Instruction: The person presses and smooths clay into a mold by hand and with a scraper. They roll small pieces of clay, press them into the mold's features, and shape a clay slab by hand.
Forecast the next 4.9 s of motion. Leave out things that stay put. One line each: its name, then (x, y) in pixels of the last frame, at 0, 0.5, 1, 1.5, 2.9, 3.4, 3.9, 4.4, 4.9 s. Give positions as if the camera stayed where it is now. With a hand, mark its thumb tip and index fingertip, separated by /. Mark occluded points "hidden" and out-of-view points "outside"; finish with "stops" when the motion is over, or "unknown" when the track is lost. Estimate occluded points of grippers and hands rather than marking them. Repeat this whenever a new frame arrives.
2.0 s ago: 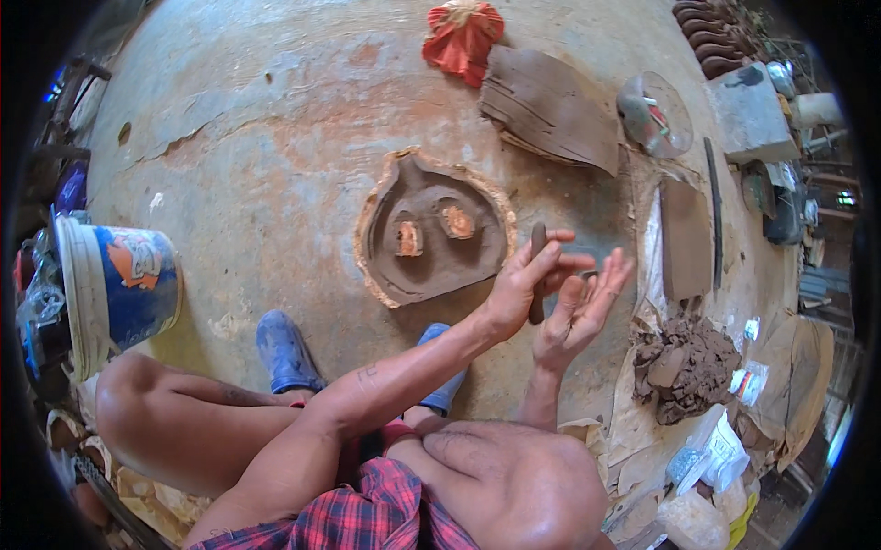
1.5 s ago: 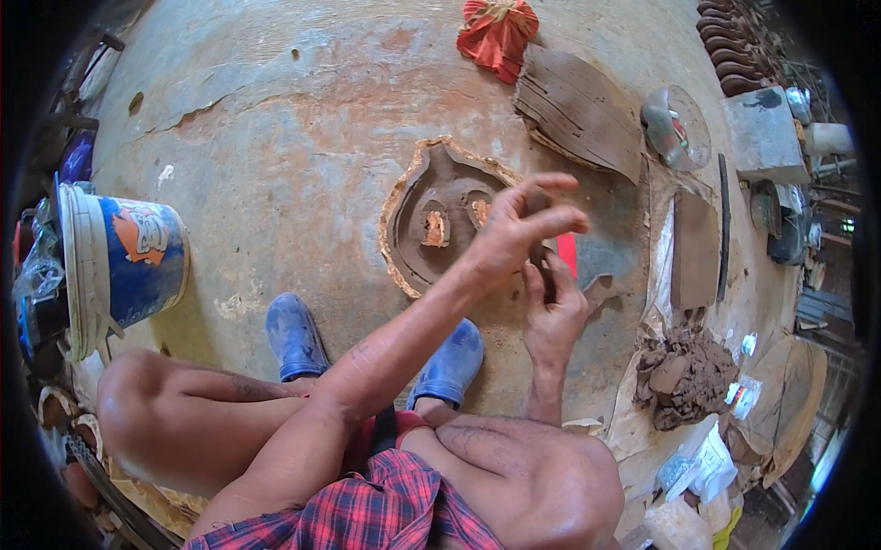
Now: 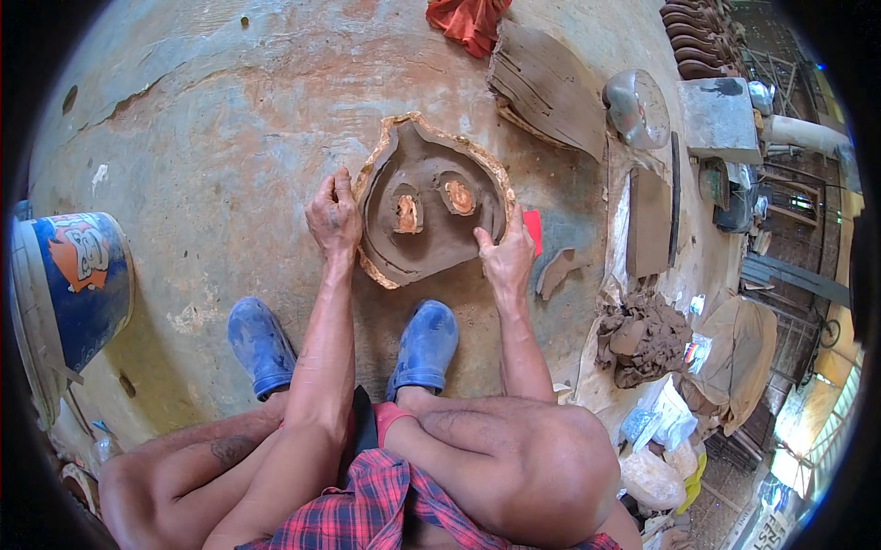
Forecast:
left hand: (342, 170)/(344, 186) (341, 171)/(343, 192) (343, 170)/(343, 191) (342, 170)/(342, 190) (357, 176)/(352, 184) (380, 148)/(375, 155) (383, 144)/(377, 147) (382, 142)/(376, 147) (360, 140)/(354, 140)
right hand: (481, 229)/(516, 204) (486, 218)/(511, 206) (487, 207)/(511, 199) (482, 191)/(510, 198) (453, 166)/(495, 154) (504, 180)/(476, 161) (516, 247)/(486, 212) (444, 293)/(441, 263) (524, 241)/(522, 238)

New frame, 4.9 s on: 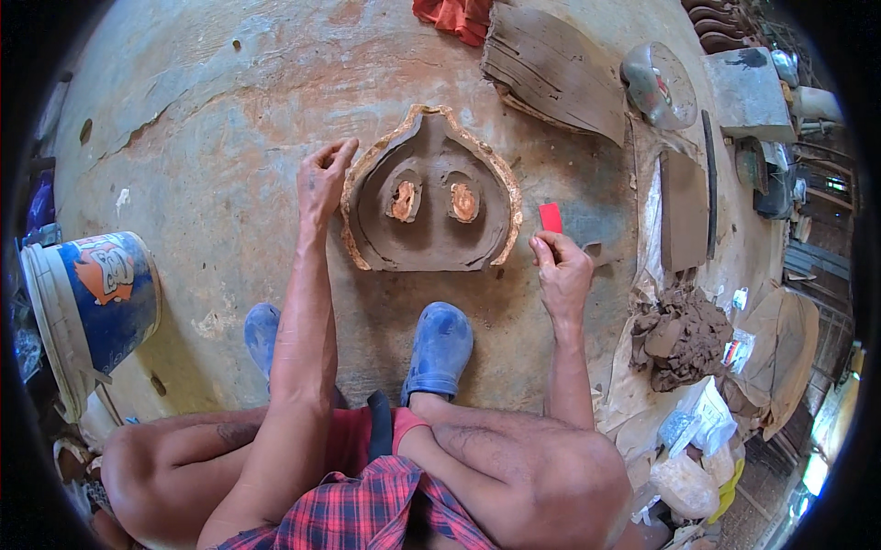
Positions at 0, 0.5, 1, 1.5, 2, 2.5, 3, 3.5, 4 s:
clay-lined mold: (432, 194) (427, 195) (429, 194) (420, 195) (414, 194) (414, 194) (435, 196) (427, 195) (442, 195)
left hand: (358, 144)/(355, 144) (364, 160)/(362, 170) (371, 160)/(369, 172) (371, 163)/(369, 172) (331, 154)/(343, 156) (328, 162)/(338, 175) (360, 168)/(360, 184) (347, 170)/(347, 186) (356, 163)/(356, 179)
right hand: (537, 237)/(536, 234) (450, 229)/(444, 158) (458, 224)/(445, 163) (462, 223)/(442, 172) (428, 134)/(434, 100) (429, 147)/(487, 102) (430, 168)/(484, 119) (433, 167)/(473, 137) (451, 158)/(478, 154)

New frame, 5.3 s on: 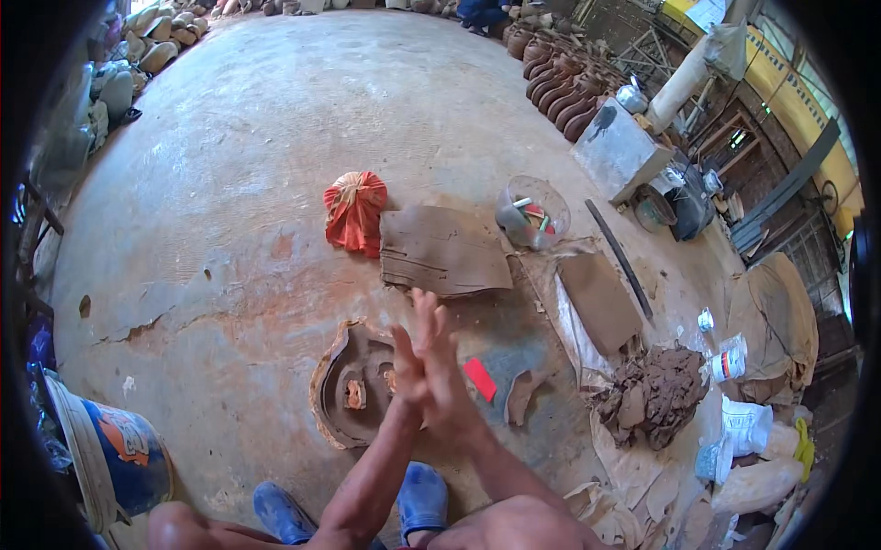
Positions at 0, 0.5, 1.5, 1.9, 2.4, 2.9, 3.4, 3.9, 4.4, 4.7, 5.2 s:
rolled clay coil: hidden hidden (459, 382) (427, 384) (393, 406) (391, 400) (396, 399) (390, 390) (387, 387) (384, 385) (387, 373)
left hand: (403, 346)/(438, 300) (452, 351)/(482, 316) (421, 359)/(464, 329) (398, 361)/(424, 340) (389, 413)/(382, 403) (384, 402)/(377, 394) (381, 397)/(375, 386) (379, 388)/(376, 377) (377, 382)/(376, 370) (376, 379)/(374, 367) (377, 370)/(374, 359)
right hand: (439, 364)/(454, 294) (478, 412)/(488, 331) (484, 376)/(495, 329) (449, 399)/(458, 375) (415, 411)/(414, 398) (417, 410)/(421, 361) (411, 410)/(423, 364) (408, 405)/(423, 362) (403, 398)/(420, 357) (400, 393)/(416, 354) (393, 384)/(411, 350)

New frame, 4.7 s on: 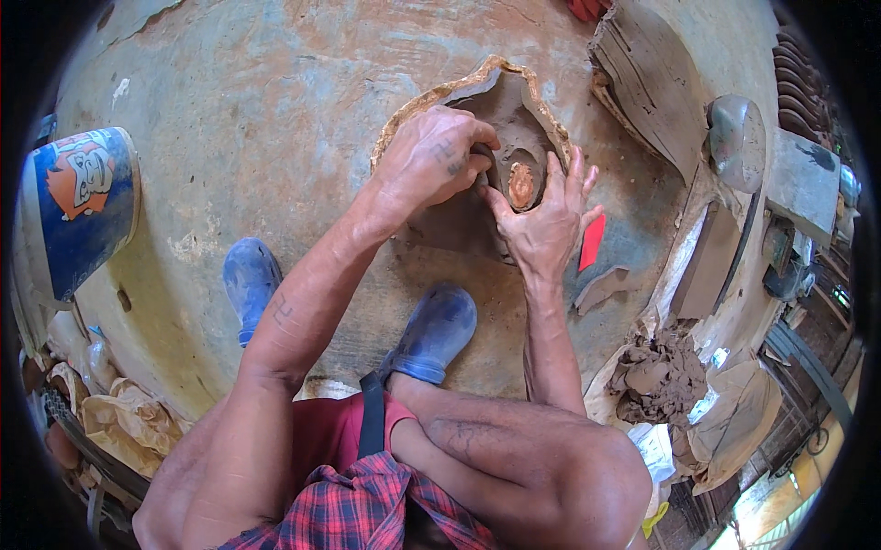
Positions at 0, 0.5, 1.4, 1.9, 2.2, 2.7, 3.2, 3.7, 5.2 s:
rolled clay coil: (486, 170) (499, 157) (504, 151) (510, 146) (518, 141) (530, 148) hidden hidden hidden
left hand: (484, 159)/(492, 141) (495, 149)/(498, 131) (494, 217)/(470, 124) (501, 209)/(475, 122) (500, 196)/(484, 114) (501, 176)/(505, 103) (401, 68)/(411, 44) (409, 88)/(426, 70) (374, 139)/(388, 124)
right hand: (497, 191)/(549, 158) (495, 174)/(545, 149) (514, 118)/(504, 94) (517, 118)/(512, 103) (527, 122)/(524, 107) (546, 149)/(531, 128) (556, 163)/(531, 137) (564, 177)/(542, 148) (552, 194)/(551, 169)

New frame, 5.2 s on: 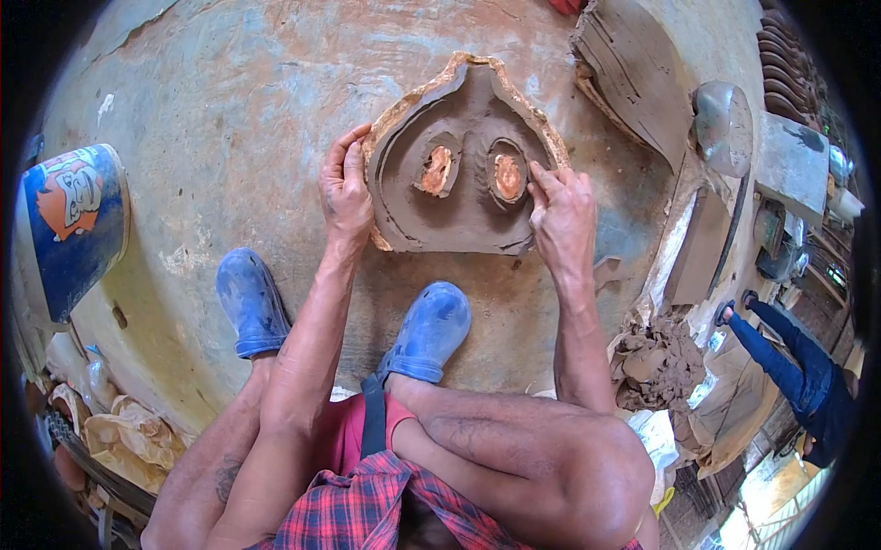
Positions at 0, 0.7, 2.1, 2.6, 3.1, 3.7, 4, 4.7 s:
left hand: (353, 145)/(366, 130) (343, 161)/(355, 144) (346, 159)/(358, 144) (348, 140)/(360, 126) (361, 116)/(378, 106) stops
right hand: (532, 188)/(529, 164) (518, 200)/(522, 181) (496, 220)/(534, 170) (501, 225)/(533, 116) (513, 222)/(534, 105) (493, 232)/(520, 151) (467, 247)/(530, 181) (511, 192)/(530, 153)

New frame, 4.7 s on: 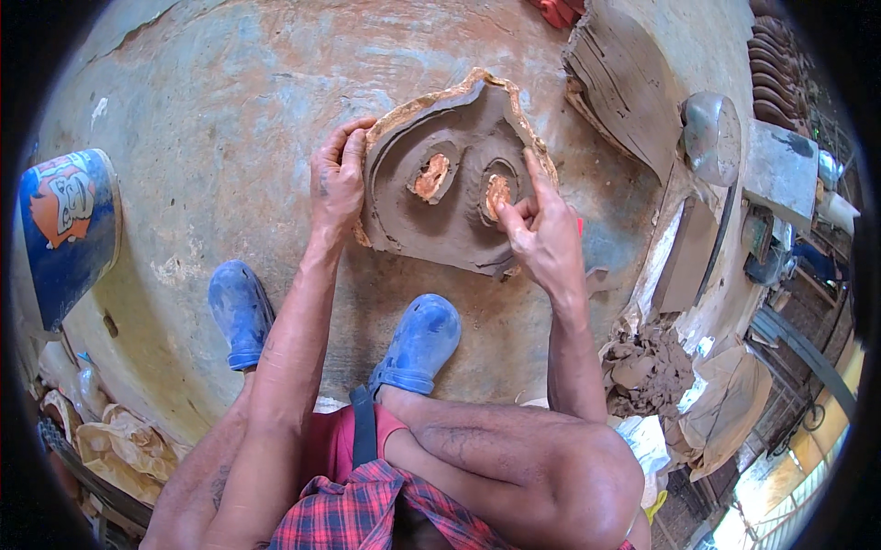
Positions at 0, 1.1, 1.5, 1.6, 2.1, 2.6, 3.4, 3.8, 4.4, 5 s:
left hand: (361, 130)/(375, 122) (369, 130)/(385, 123) (370, 129)/(386, 121) (370, 129)/(386, 121) (374, 130)/(391, 124) (350, 155)/(362, 143) (347, 156)/(360, 145) (342, 156)/(352, 145) (349, 158)/(357, 146) (332, 125)/(327, 108)
right hand: (510, 207)/(529, 167) (508, 197)/(502, 150) (511, 208)/(492, 150) (513, 214)/(488, 157) (521, 255)/(499, 224) (519, 224)/(540, 225) (483, 224)/(576, 164) (625, 247)/(642, 248) (565, 301)/(584, 307) (574, 305)/(581, 305)

